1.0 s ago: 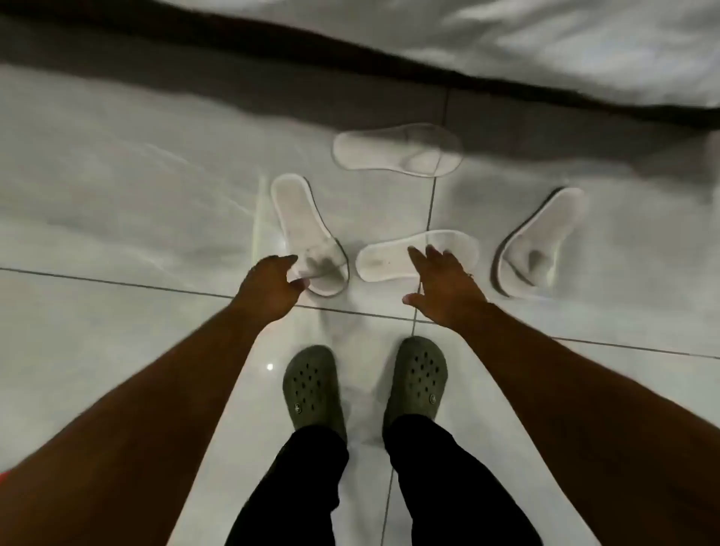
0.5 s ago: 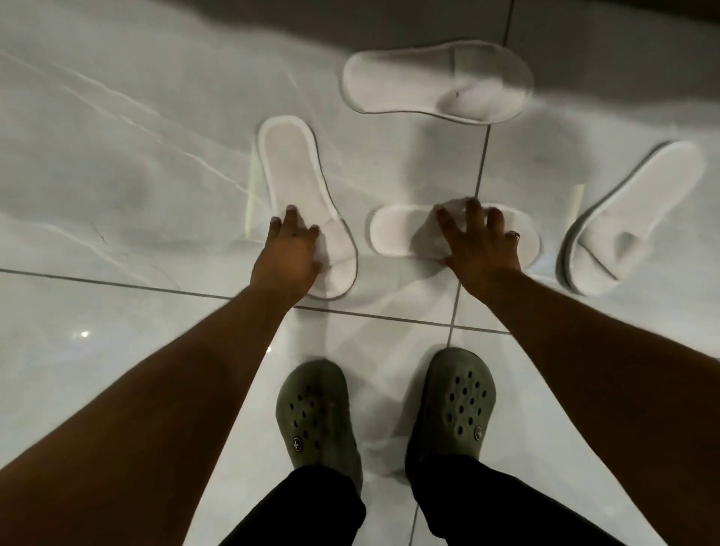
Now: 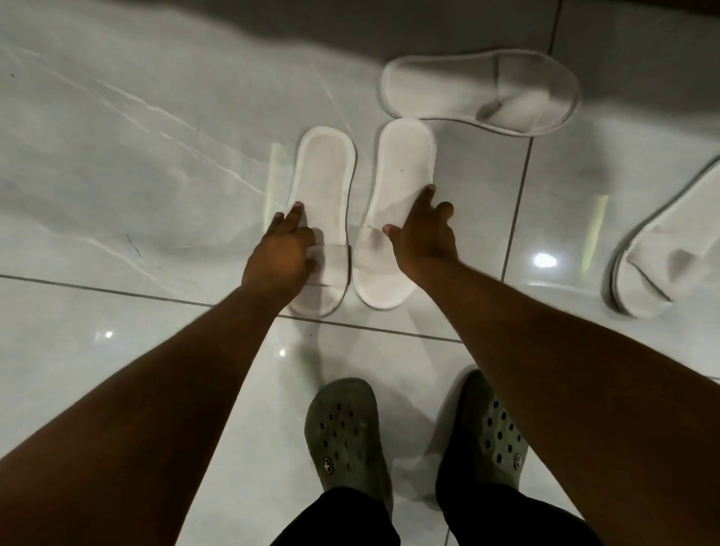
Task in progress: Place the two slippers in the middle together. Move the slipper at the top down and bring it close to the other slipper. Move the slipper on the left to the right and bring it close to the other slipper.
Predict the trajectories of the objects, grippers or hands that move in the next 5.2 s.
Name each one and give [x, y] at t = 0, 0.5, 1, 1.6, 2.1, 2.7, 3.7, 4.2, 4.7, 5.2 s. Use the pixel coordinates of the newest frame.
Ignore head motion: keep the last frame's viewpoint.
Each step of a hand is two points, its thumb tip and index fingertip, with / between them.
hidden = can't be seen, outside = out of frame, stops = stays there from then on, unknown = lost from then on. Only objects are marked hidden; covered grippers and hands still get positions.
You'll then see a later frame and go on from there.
white slipper: [321, 220] [312, 217] [356, 203] [356, 203] [356, 203] [356, 203] [356, 203] [305, 215] [154, 199] [149, 200]
white slipper: [396, 212] [374, 227] [472, 208] [472, 208] [472, 208] [472, 208] [472, 208] [366, 225] [229, 197] [238, 226]
white slipper: [480, 91] [480, 91] [484, 88] [523, 168] [548, 255] [588, 297] [644, 255] [626, 248] stops
white slipper: [672, 245] [672, 245] [692, 235] [690, 209] [627, 123] [611, 122] [551, 224] stops
left hand: [313, 261]/[312, 238] [321, 251]/[304, 211] [553, 138]/[513, 79] [507, 239]/[513, 208] [575, 254]/[569, 226] [552, 181]/[578, 131] [506, 299]/[515, 241] [293, 280]/[305, 207] [152, 260]/[159, 192] [322, 265]/[319, 188]
right hand: [388, 225]/[431, 187] [405, 219]/[446, 195] [636, 254]/[690, 255] [646, 260]/[674, 233] [621, 181]/[659, 144] [571, 328]/[593, 293] [610, 269]/[662, 241] [363, 288]/[372, 223] [227, 257]/[226, 197] [473, 233]/[522, 178]

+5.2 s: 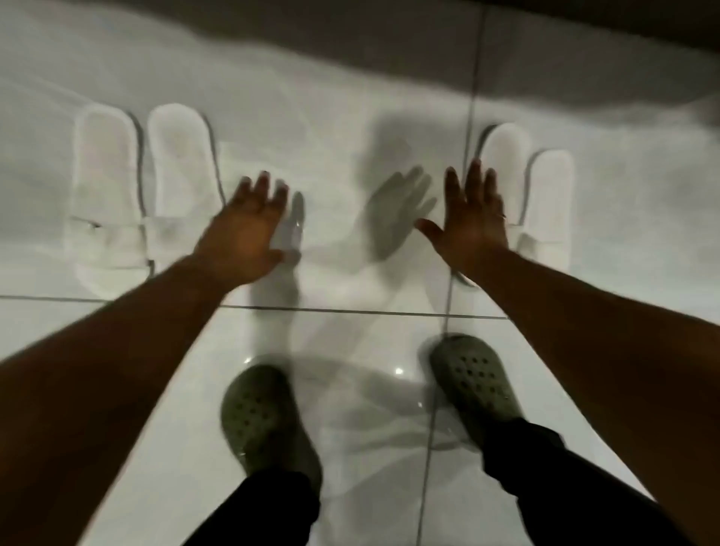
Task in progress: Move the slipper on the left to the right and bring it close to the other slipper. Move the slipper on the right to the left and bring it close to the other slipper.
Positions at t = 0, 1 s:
white slipper: [547, 214] [664, 243]
white slipper: [498, 197] [597, 231]
left hand: [287, 255]/[278, 182] [561, 287]/[568, 235]
right hand: [420, 215]/[457, 165] [600, 274]/[612, 246]

